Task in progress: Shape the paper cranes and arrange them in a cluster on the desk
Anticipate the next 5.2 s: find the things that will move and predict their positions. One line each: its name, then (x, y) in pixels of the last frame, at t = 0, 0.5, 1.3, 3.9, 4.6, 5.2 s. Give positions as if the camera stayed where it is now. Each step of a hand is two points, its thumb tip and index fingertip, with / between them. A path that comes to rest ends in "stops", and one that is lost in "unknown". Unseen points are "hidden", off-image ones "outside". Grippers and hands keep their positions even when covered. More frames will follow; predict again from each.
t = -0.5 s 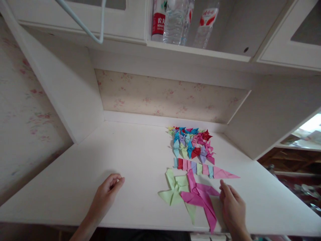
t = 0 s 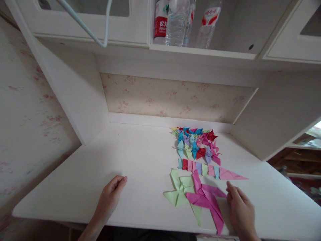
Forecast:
light green paper pinwheel: (180, 191) (180, 191) (184, 188) (119, 127) stops
magenta paper pinwheel: (206, 197) (206, 197) hidden (134, 127) stops
left hand: (128, 179)/(125, 187) (182, 240)/(182, 240) (199, 234)/(194, 204) unknown

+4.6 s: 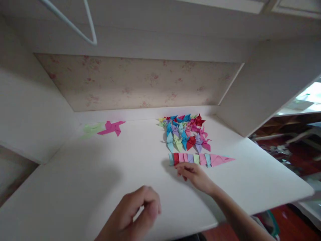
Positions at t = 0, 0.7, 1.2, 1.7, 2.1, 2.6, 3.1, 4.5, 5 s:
stack of folded colored papers: (197, 159) (194, 163) (182, 176) (158, 192) (146, 163) (139, 140) (122, 136) (104, 130) (107, 128)
right hand: (179, 167)/(175, 169) (217, 167)/(213, 162) (194, 175)/(194, 170) (162, 187)/(164, 181) (154, 158)/(154, 161) (143, 140)/(141, 143) (132, 128)/(128, 132) (126, 116)/(125, 117) (116, 138)/(114, 139)

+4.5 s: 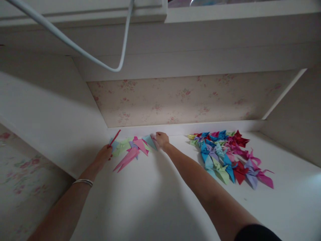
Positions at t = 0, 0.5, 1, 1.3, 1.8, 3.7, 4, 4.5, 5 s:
light blue and green paper cranes: (217, 171) (217, 171) (217, 171) (217, 171) (217, 171) (217, 171) (217, 171) (222, 174) (222, 175)
left hand: (112, 146)/(114, 147) (133, 154)/(133, 154) (130, 142)/(133, 136) (151, 151)/(150, 147) (163, 150)/(159, 148) (135, 157)/(130, 156) (171, 160)/(171, 157) (231, 173)/(227, 165) (227, 170)/(227, 168)
right hand: (155, 134)/(154, 134) (150, 160)/(147, 161) (184, 217)/(181, 223) (186, 221)/(182, 228) (188, 222)/(183, 228) (189, 229)/(183, 232) (199, 220)/(191, 223) (269, 174)/(263, 162) (254, 173)/(243, 164)

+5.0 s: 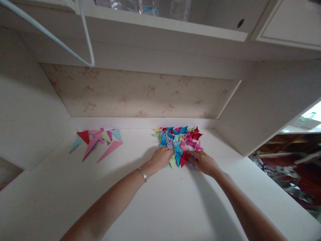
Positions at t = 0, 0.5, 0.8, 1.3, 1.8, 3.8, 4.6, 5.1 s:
light blue and green paper cranes: (171, 161) (166, 165) (140, 168) (105, 175) (105, 175) (99, 138) stops
red, purple and magenta paper cranes: (190, 159) (188, 161) (168, 156) (97, 138) (95, 135) (85, 139) stops
blue paper crane: (178, 156) (176, 159) (172, 166) (164, 159) (164, 159) (125, 143) (113, 137) (113, 137)
left hand: (172, 156)/(173, 154) (169, 159)/(168, 163) (142, 160)/(144, 164) (100, 168)/(104, 168) (100, 167)/(104, 168) (115, 177)/(119, 180) (126, 169)/(130, 170) (163, 143)/(164, 137)
right hand: (191, 158)/(187, 151) (190, 157)/(188, 159) (170, 152)/(168, 155) (97, 137)/(98, 137) (104, 129)/(104, 123) (123, 143)/(125, 141) (176, 151)/(175, 151) (200, 141)/(198, 140)

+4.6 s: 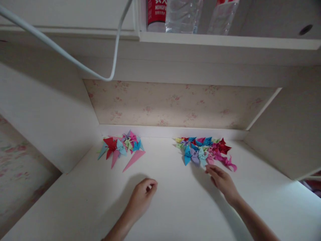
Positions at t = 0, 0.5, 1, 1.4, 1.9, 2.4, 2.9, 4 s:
blue and lavender paper cranes: (192, 155) (193, 155) (195, 158) (180, 160) (106, 145) (101, 149) (96, 154) (96, 154)
light blue paper crane: (203, 156) (203, 156) (204, 157) (200, 160) (181, 168) (159, 172) (159, 172) (123, 146)
bunch of pink paper cranes: (219, 158) (221, 159) (213, 157) (204, 152) (189, 161) (162, 156) (119, 137) (113, 137)
left hand: (156, 184)/(159, 186) (190, 156)/(190, 149) (197, 160)/(196, 157) (180, 158)/(180, 158) (111, 146)/(110, 146) unknown
right hand: (208, 168)/(205, 167) (233, 157)/(229, 155) (214, 162)/(212, 152) (204, 157)/(199, 153) (191, 163)/(189, 166) (160, 156)/(159, 160) (122, 133)/(123, 130) (185, 168)/(181, 170)

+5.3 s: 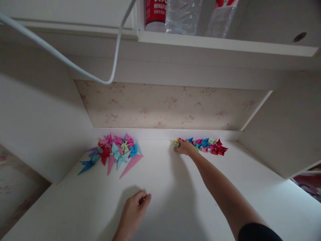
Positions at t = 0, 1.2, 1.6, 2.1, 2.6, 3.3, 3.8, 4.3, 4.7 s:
small purple, green and blue paper cranes: (179, 145) (139, 140) stops
small yellow, red and green paper cranes: (180, 142) (180, 142) (180, 142) (180, 142) (183, 141) (186, 147) (150, 156) (126, 148) (106, 141)
left hand: (151, 193)/(147, 205) (150, 198)/(150, 207) (151, 198)/(150, 208) (188, 161)/(186, 155) (201, 147)/(194, 139) (190, 152)/(188, 149) (150, 160)/(153, 156) unknown
right hand: (175, 149)/(179, 139) (138, 146)/(140, 137) (156, 150)/(156, 144) (192, 175)/(191, 178) (192, 172)/(190, 175) (191, 174)/(190, 177) (191, 179)/(189, 180) stops

